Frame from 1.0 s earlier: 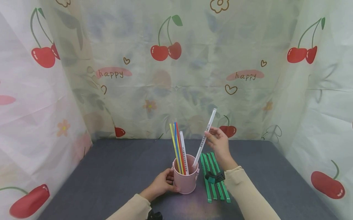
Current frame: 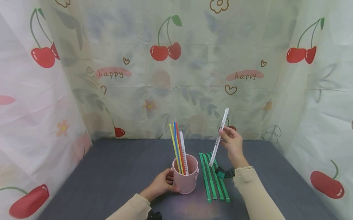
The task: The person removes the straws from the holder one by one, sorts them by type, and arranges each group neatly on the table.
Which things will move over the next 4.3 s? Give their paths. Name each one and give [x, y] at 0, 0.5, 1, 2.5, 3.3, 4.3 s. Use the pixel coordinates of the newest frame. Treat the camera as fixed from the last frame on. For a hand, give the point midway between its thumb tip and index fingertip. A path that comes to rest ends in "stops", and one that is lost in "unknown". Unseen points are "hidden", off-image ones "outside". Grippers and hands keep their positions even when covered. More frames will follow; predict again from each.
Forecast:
white paper-wrapped straw: [219, 137] [220, 144] [222, 151] [224, 171] [225, 174] [225, 175]
right hand: [218, 128] [219, 134] [220, 141] [221, 160] [221, 164] [221, 165]

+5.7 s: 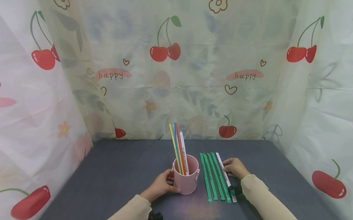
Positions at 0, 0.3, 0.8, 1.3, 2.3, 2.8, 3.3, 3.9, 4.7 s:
right hand: [222, 165] [222, 165] [222, 165] [222, 165] [217, 154] [209, 145] [203, 140] [192, 142] [184, 150]

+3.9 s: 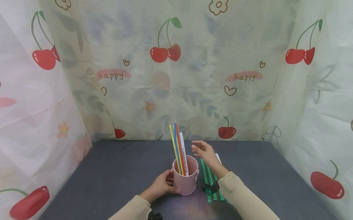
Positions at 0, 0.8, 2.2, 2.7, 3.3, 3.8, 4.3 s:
white paper-wrapped straw: [184, 154] [184, 154] [185, 154] [186, 153] [188, 153] [191, 151] [193, 149]
right hand: [191, 143] [184, 150] [184, 153] [185, 152] [187, 151] [190, 149] [191, 145]

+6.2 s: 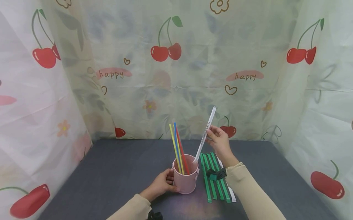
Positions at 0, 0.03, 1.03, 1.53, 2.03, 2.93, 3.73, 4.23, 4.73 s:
white paper-wrapped straw: [205, 134] [205, 134] [213, 142] [217, 150] [221, 156] [226, 163] [229, 168] [229, 171] [229, 173]
right hand: [206, 128] [206, 128] [213, 131] [215, 138] [218, 144] [223, 151] [226, 157] [226, 159] [225, 162]

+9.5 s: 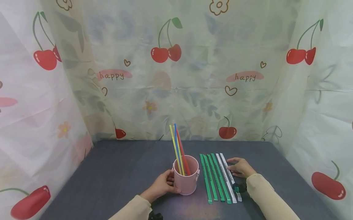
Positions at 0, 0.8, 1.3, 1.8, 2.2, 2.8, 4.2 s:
white paper-wrapped straw: [230, 175] [228, 168] stops
right hand: [227, 163] [221, 147] [213, 140] [201, 139] [192, 142] [184, 147] [184, 147]

